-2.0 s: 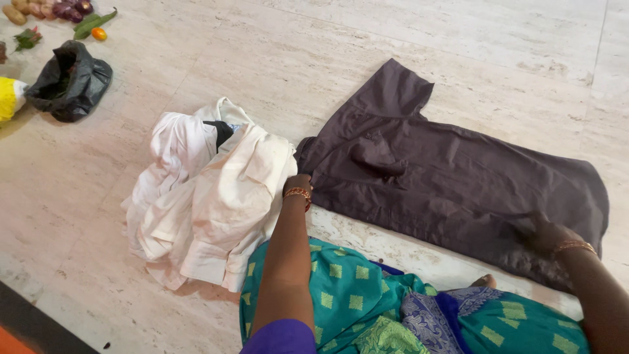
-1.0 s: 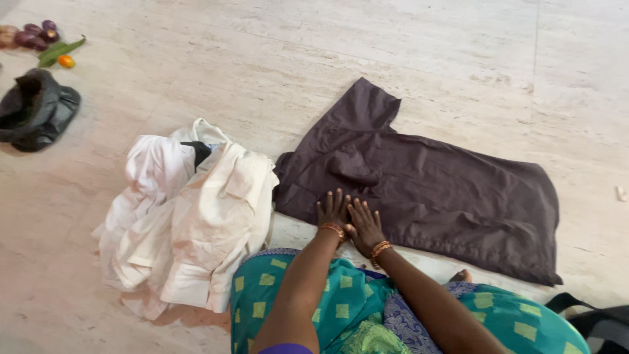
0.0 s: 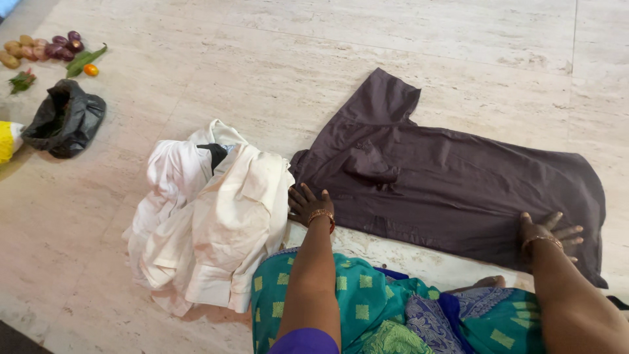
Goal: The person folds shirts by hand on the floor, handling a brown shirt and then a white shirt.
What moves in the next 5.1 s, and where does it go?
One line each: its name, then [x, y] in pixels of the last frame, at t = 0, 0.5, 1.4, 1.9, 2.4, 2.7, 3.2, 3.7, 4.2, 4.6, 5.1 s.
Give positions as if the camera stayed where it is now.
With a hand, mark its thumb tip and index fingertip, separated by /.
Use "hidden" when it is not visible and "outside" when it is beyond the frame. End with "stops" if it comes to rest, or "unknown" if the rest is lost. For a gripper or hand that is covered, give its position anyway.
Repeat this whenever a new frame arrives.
brown shirt: [437, 182] [421, 191] [424, 187] [416, 189] [415, 186] [417, 186] [414, 191] [433, 197] [429, 199] [412, 198] [436, 217]
left hand: [325, 192]/[301, 184] [359, 218]/[339, 199] [341, 186]/[336, 187] [310, 188]/[328, 187] [331, 186]/[329, 193] [330, 184]/[329, 188] [350, 196]/[342, 178] [349, 197]/[337, 182] [359, 198]/[345, 186] [359, 176]/[354, 176] [318, 171]/[340, 177]
right hand: [523, 211]/[560, 213] [373, 237]/[384, 213] [457, 199]/[462, 194] [389, 185]/[377, 178] [379, 247]/[371, 225] [385, 236]/[387, 214] [361, 230]/[365, 203] [499, 213]/[516, 197] [473, 174]/[486, 164] [407, 128]/[427, 122] [389, 244]/[380, 237]

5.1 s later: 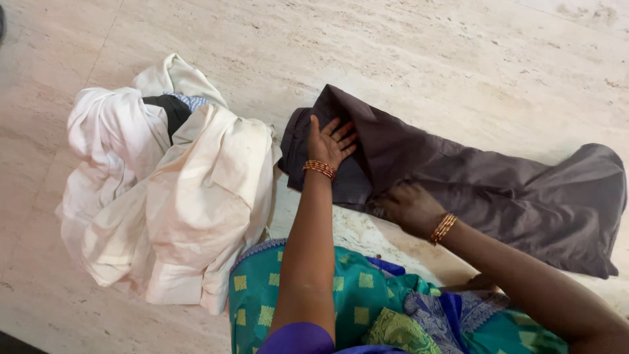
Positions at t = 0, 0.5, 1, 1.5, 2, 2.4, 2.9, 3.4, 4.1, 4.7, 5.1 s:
brown shirt: [452, 187] [446, 174] [440, 178] [446, 178] [444, 181] [453, 188] [457, 185] [448, 184] [443, 169] [433, 172] [444, 169]
left hand: [312, 117]/[337, 119] [345, 158]/[335, 156] [329, 150]/[325, 151] [327, 140]/[320, 124] [332, 140]/[319, 116] [375, 142]/[372, 118] [366, 135]/[355, 112] [347, 136]/[333, 115] [329, 147]/[336, 135] [326, 123]/[330, 124] [334, 134]/[322, 128]
right hand: [393, 213]/[383, 203] [502, 190]/[503, 174] [560, 203]/[572, 192] [571, 205]/[590, 206] [574, 200]/[617, 195] [376, 176]/[388, 145] [555, 187]/[582, 168] [515, 185]/[538, 164] [373, 213]/[366, 196] [415, 124]/[433, 104] [412, 155]/[426, 140]

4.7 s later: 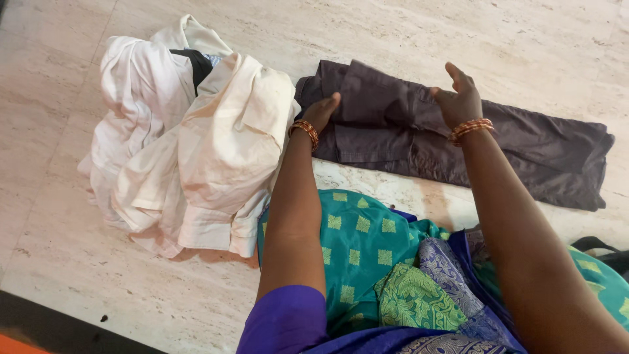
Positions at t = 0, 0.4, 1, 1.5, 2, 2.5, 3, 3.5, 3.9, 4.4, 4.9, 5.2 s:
brown shirt: [442, 138] [451, 138] [446, 138] [453, 143] [441, 146] [438, 148] [446, 151] [442, 144] [437, 154] [434, 151] [444, 145] [433, 138]
left hand: [337, 95]/[339, 101] [344, 108]/[331, 104] [339, 111]/[328, 97] [360, 121]/[353, 96] [353, 123]/[345, 99] [358, 127]/[347, 104] [398, 156]/[397, 126] [400, 115]/[393, 100] [409, 105]/[408, 96] [409, 100]/[403, 87] [419, 128]/[411, 103] [422, 121]/[415, 94]
right hand: [428, 87]/[445, 66] [421, 124]/[434, 109] [394, 161]/[412, 140] [370, 131]/[386, 110] [457, 144]/[480, 126] [592, 157]/[606, 164] [591, 130]/[582, 134] [596, 147]/[590, 144] [578, 139]/[581, 149] [594, 133]/[623, 135] [452, 153]/[460, 126] [559, 143]/[583, 133]

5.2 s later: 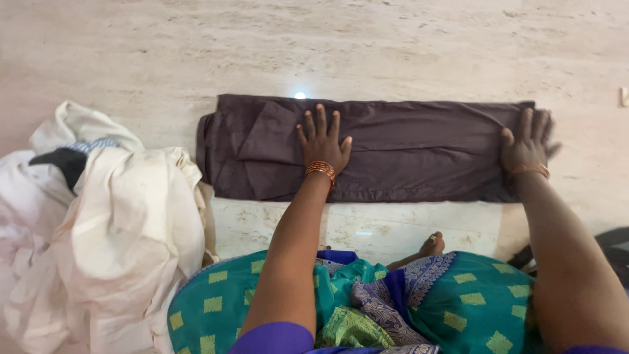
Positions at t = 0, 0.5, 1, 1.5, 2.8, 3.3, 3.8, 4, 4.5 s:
brown shirt: [369, 150] [360, 144] [371, 150] [315, 142] [321, 142] [318, 145] [318, 149] [317, 146] [318, 140]
left hand: [350, 139]/[335, 111] [392, 165]/[384, 132] [448, 192]/[452, 158] [367, 175]/[379, 166] [354, 122]/[348, 96] [333, 119]/[320, 132] [358, 132]/[349, 124] [326, 133]/[313, 124] [330, 169]/[318, 160]
right hand: [504, 129]/[530, 110] [492, 163]/[535, 167] [494, 140]/[500, 143] [424, 152]/[431, 141] [388, 225]/[393, 207] [381, 215]/[386, 196] [384, 205]/[387, 187] [384, 199]/[387, 184] [368, 183]/[362, 150]

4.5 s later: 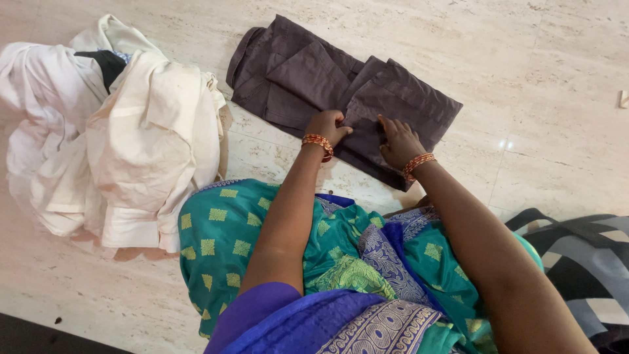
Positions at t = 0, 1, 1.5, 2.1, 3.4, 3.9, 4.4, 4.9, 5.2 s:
brown shirt: [344, 101] [338, 103] [335, 103] [341, 104] [382, 138] [391, 126] [386, 100] [388, 100] [375, 112]
left hand: [350, 130]/[340, 122] [343, 124]/[328, 118] [343, 121]/[320, 113] [346, 126]/[329, 113] [300, 130]/[291, 108] [302, 120]/[279, 100] [301, 131]/[308, 114] [314, 164]/[328, 147] [319, 162]/[321, 155]
right hand: [383, 148]/[382, 116] [407, 127]/[418, 111] [449, 112]/[460, 116] [441, 114]/[453, 114] [430, 116]/[450, 92] [369, 106]/[394, 85] [381, 125]/[384, 108] [381, 178]/[386, 158] [396, 173]/[409, 161]

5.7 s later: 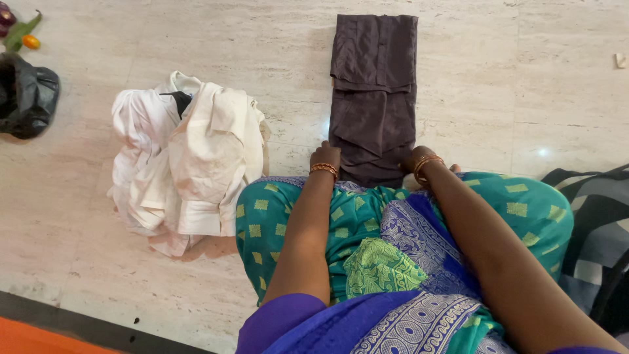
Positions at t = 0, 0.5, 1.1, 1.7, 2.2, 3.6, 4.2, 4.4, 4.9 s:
brown shirt: [374, 100] [382, 130] [377, 127] [370, 119] [371, 122] [365, 113] [365, 115] [366, 116] [362, 124]
left hand: [336, 152]/[338, 152] [348, 169]/[346, 164] [332, 112]/[324, 120] [343, 115]/[333, 115] [335, 128]/[332, 147] [343, 145]/[328, 133] [334, 138]/[326, 139] [340, 147]/[329, 144] [326, 119]/[323, 103]
right hand: [400, 170]/[412, 164] [447, 164]/[432, 163] [425, 101]/[427, 99] [409, 120]/[416, 118] [404, 124]/[415, 126] [400, 122]/[408, 109] [403, 118]/[406, 111] [402, 109]/[404, 102] [395, 122]/[401, 119]

